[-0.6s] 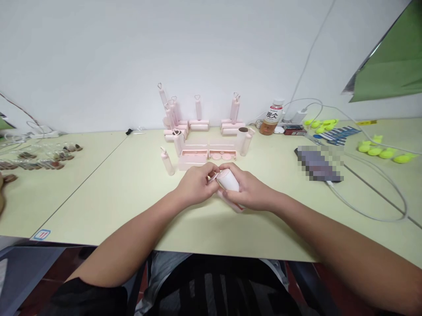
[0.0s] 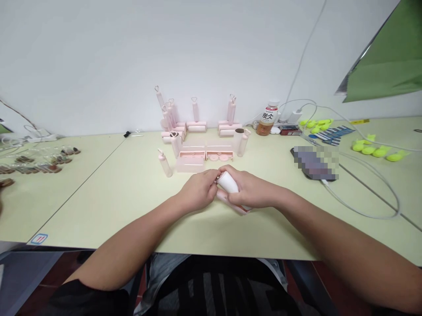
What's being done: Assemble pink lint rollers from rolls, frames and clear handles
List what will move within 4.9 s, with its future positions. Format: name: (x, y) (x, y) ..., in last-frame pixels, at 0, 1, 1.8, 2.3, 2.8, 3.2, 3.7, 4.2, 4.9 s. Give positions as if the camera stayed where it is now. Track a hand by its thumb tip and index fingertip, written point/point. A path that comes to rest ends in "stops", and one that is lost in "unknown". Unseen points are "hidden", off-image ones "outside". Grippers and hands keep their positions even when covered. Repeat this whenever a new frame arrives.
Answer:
white lint roll: (229, 183) (227, 185) (227, 186) (238, 169) (233, 171) stops
pink roller frame: (225, 197) (225, 196) (226, 198) (238, 180) (233, 182) hidden hidden hidden (224, 172)
clear handle with heart loop: (165, 164) (165, 164) (165, 164) (164, 163) (164, 162) (218, 182) (229, 174) (218, 176) (221, 185)
left hand: (213, 185)/(221, 182) (223, 190)/(222, 181) (224, 188)/(225, 179) (170, 147)/(163, 139) (163, 149)/(155, 150) (213, 161)/(206, 170) (213, 166)/(207, 184) (213, 169)/(206, 184) (220, 179)/(207, 191)
right hand: (229, 198)/(220, 181) (223, 198)/(214, 178) (223, 198)/(212, 170) (233, 174)/(236, 160) (232, 172)/(232, 157) (217, 195)/(208, 175) (225, 180)/(225, 172) (229, 187)/(228, 185) (223, 192)/(231, 195)

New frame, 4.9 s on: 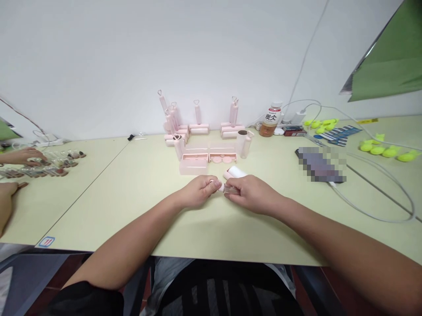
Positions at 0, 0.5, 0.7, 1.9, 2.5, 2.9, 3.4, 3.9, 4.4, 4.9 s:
white lint roll: (237, 172) (237, 172) (237, 172) (240, 172) (261, 162) (259, 163) (255, 165) (253, 167) (251, 168) (249, 151)
pink roller frame: (228, 176) (228, 176) (228, 176) (247, 189) (250, 164) (249, 165) (245, 168) (244, 169) (242, 170) (245, 163)
clear handle with heart loop: (225, 188) (227, 188) (227, 188) (224, 178) (225, 172) (225, 172) (223, 174) (222, 175) (221, 177) (232, 178)
left hand: (224, 182)/(211, 194) (225, 182)/(215, 194) (226, 184)/(216, 194) (217, 184)/(214, 181) (215, 178)/(213, 181) (216, 180)/(215, 180) (216, 181)/(214, 182) (216, 181)/(215, 183) (218, 182)/(216, 184) (234, 191)/(231, 190)
right hand: (227, 195)/(235, 198) (228, 192)/(236, 196) (228, 192)/(236, 195) (237, 182)/(233, 167) (253, 161)/(250, 154) (252, 163)/(249, 155) (246, 164)/(245, 157) (245, 164)/(244, 159) (247, 159)/(241, 159) (234, 175)/(231, 173)

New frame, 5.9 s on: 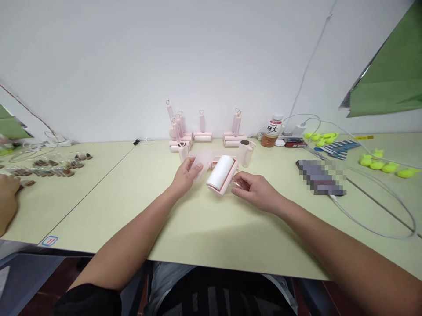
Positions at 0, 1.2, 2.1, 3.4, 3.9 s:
pink roller frame: (228, 178) (224, 182) (219, 174) (202, 138) hidden
clear handle with heart loop: (237, 182) (234, 186) (245, 183) (202, 122) (201, 124)
translucent pink roller cover: (201, 165) (210, 172) (208, 177) (202, 143) hidden
left hand: (202, 164)/(201, 161) (214, 175)/(211, 165) (217, 180)/(216, 171) (228, 195)/(229, 196) (228, 194)/(228, 195)
right hand: (233, 189)/(236, 188) (230, 191)/(233, 190) (247, 170)/(233, 171) (200, 123)/(202, 124) (194, 140)/(188, 139)

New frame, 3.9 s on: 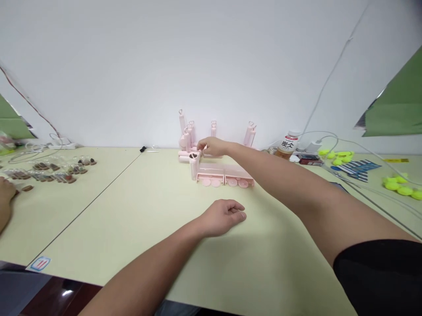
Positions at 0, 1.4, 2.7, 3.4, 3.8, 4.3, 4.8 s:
white lint roll: (195, 164) (263, 200) (249, 215) (251, 212) (252, 211) (256, 207) (258, 211)
round pink end cap: (206, 182) (206, 184) (233, 202) (242, 201) (242, 202) (248, 192) (249, 194)
left hand: (246, 215)/(244, 215) (220, 200)/(217, 196) (242, 200)/(230, 201) (244, 207)/(240, 198) (244, 210)/(241, 195) (235, 201)/(238, 189) (211, 194)/(210, 186)
right hand: (206, 151)/(199, 149) (267, 182)/(268, 192) (239, 225)/(234, 209) (241, 222)/(237, 209) (241, 220)/(238, 207) (242, 209)/(243, 201) (246, 205)/(243, 191)

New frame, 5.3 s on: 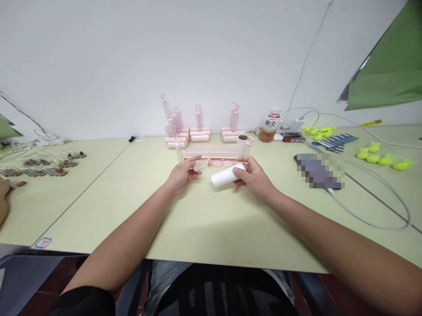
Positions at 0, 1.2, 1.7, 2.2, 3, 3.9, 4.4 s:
white lint roll: (228, 176) (227, 172) (231, 167) (231, 169) (228, 175) (221, 186) (224, 188)
pink roller frame: (198, 161) (198, 161) (198, 161) (198, 161) (201, 177) (202, 183) (211, 188)
round pink end cap: (197, 168) (211, 171) (216, 163) (215, 168) (215, 180) (210, 195) (219, 204)
left hand: (197, 163)/(201, 157) (217, 177)/(207, 174) (214, 173)/(195, 153) (214, 176)/(205, 160) (204, 174)/(197, 178) (205, 179)/(212, 164) (220, 175)/(220, 166)
right hand: (233, 168)/(237, 163) (233, 166)/(235, 168) (240, 162)/(235, 163) (238, 163)/(236, 165) (234, 163)/(236, 167) (226, 173)/(229, 176) (220, 180)/(224, 174)

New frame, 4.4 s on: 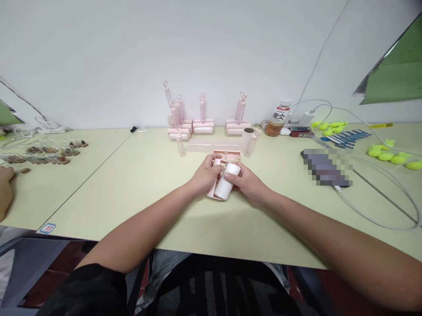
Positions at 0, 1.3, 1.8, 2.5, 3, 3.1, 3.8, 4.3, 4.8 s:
white lint roll: (227, 182) (238, 198) (237, 198) (240, 195) (241, 196) (241, 195) (241, 197) (231, 183) (232, 173)
pink roller frame: (214, 182) (229, 207) (228, 207) (232, 204) (234, 206) (234, 206) (235, 207) (224, 191) (228, 181)
round pink end cap: (220, 197) (247, 217) (246, 217) hidden hidden hidden hidden hidden hidden
left hand: (222, 169)/(223, 159) (217, 186)/(226, 187) (217, 187)/(225, 185) (228, 192)/(234, 181) (231, 192)/(232, 187) (231, 192)/(232, 186) (231, 192)/(233, 186) (222, 170)/(220, 171) (186, 144)/(174, 128)
right hand: (223, 174)/(226, 168) (229, 198)/(218, 181) (229, 200)/(216, 180) (235, 199)/(218, 167) (237, 200)/(216, 171) (237, 200)/(216, 171) (235, 200)/(216, 169) (226, 182)/(227, 159) (233, 173)/(231, 165)

